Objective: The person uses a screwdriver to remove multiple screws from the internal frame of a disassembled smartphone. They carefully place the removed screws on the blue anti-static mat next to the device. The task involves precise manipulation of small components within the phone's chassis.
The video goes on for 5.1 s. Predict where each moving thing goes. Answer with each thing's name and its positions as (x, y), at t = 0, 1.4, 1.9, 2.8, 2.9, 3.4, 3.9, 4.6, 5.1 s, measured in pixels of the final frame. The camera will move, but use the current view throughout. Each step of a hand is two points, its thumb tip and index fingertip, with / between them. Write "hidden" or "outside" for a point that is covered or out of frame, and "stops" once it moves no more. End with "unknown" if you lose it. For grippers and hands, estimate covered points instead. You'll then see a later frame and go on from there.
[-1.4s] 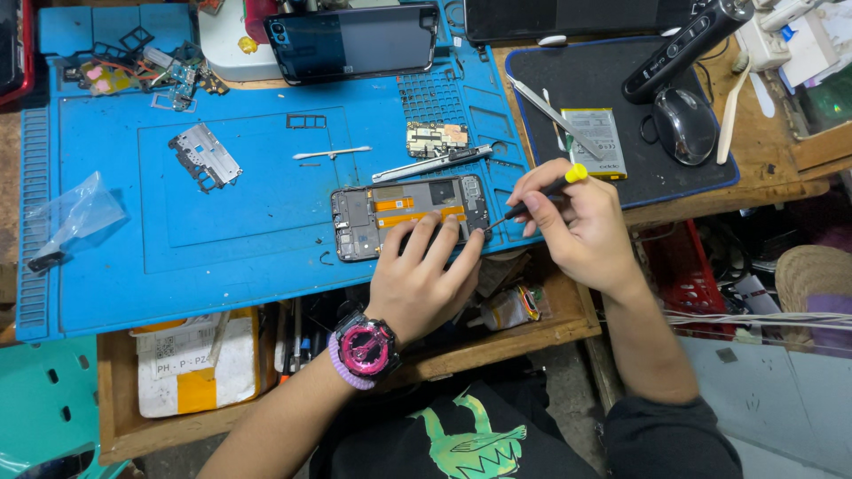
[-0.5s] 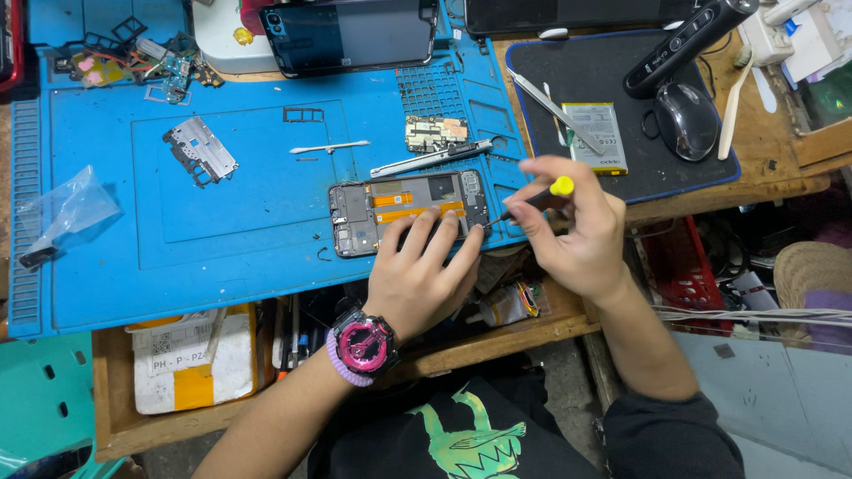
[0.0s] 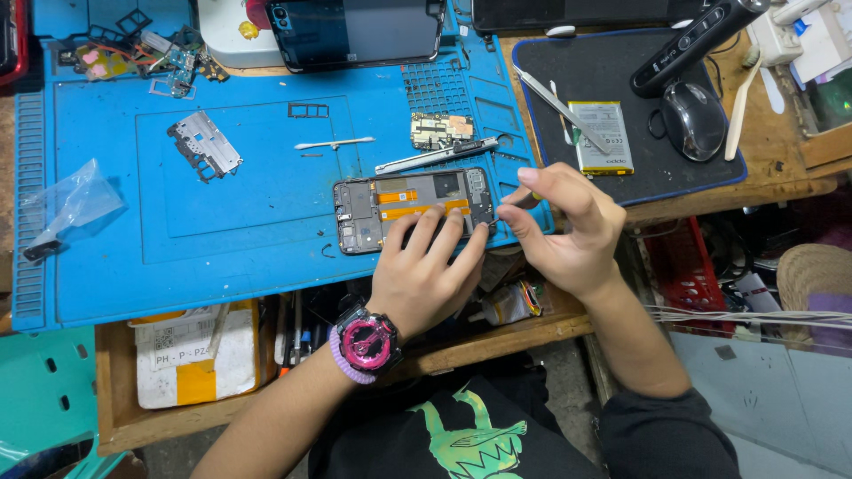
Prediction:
black precision screwdriver with yellow cap: (524, 201) (516, 201) (512, 203) (519, 204) (517, 203) (526, 207) (520, 213) stops
right hand: (500, 206)/(524, 172) (500, 214)/(519, 171) (494, 219)/(517, 183) (494, 208)/(525, 173) (492, 208)/(525, 169) (506, 214)/(531, 179) (509, 220)/(541, 177) (498, 230)/(540, 191) (503, 222)/(525, 187)

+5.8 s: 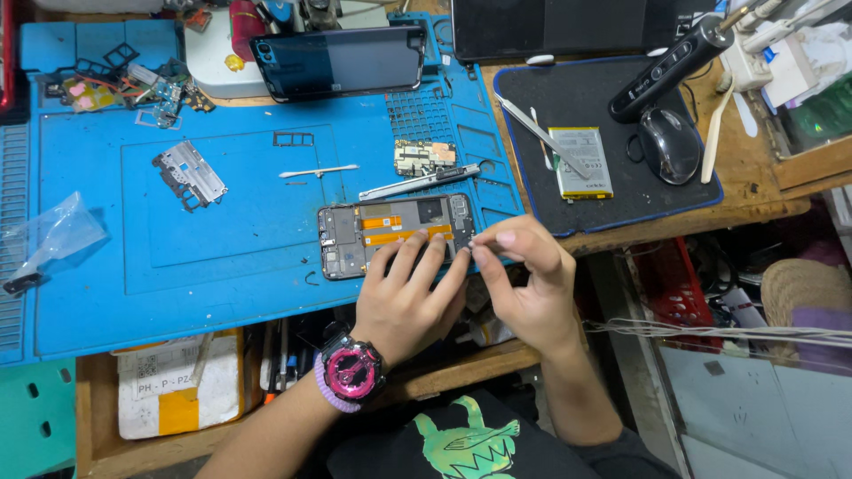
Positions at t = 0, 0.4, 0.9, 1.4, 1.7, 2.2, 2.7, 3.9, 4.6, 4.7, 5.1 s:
black precision screwdriver with yellow cap: (502, 246) (500, 242) (500, 235) (502, 231) (590, 212) (506, 137) (315, 88) (440, 126) (517, 196) (514, 198) (509, 199)
left hand: (458, 281)/(462, 247) (456, 281)/(456, 247) (457, 282)/(454, 246) (457, 281)/(456, 249) (460, 279)/(455, 246) (454, 276)/(455, 253) (458, 289)/(460, 270) (460, 287)/(458, 260) (444, 263)/(446, 238) stops
right hand: (479, 250)/(508, 226) (493, 248)/(510, 215) (490, 244)/(511, 210) (493, 239)/(526, 199) (567, 210)/(670, 183) (489, 151)/(556, 68) (307, 103)/(298, 92) (429, 137)/(425, 120) (510, 200)/(507, 188) (506, 200)/(503, 189) (502, 201)/(499, 189)

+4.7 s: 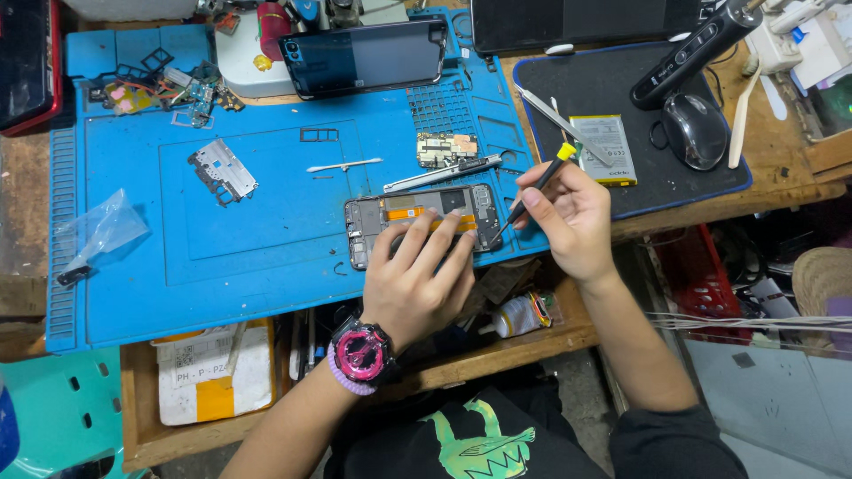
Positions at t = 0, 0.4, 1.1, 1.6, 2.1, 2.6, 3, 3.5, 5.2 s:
left hand: (463, 258)/(466, 231) (465, 259)/(466, 233) (471, 273)/(482, 242) (468, 272)/(480, 243) (468, 271)/(480, 241) (467, 269)/(478, 239) (470, 272)/(482, 242) (463, 262)/(473, 240) unknown
right hand: (527, 193)/(524, 181) (523, 194)/(520, 182) (522, 194)/(519, 183) (535, 191)/(535, 178) (539, 206)/(540, 191) (534, 206)/(537, 193) (536, 206)/(539, 193) (535, 206)/(538, 193) (520, 201)/(523, 190)

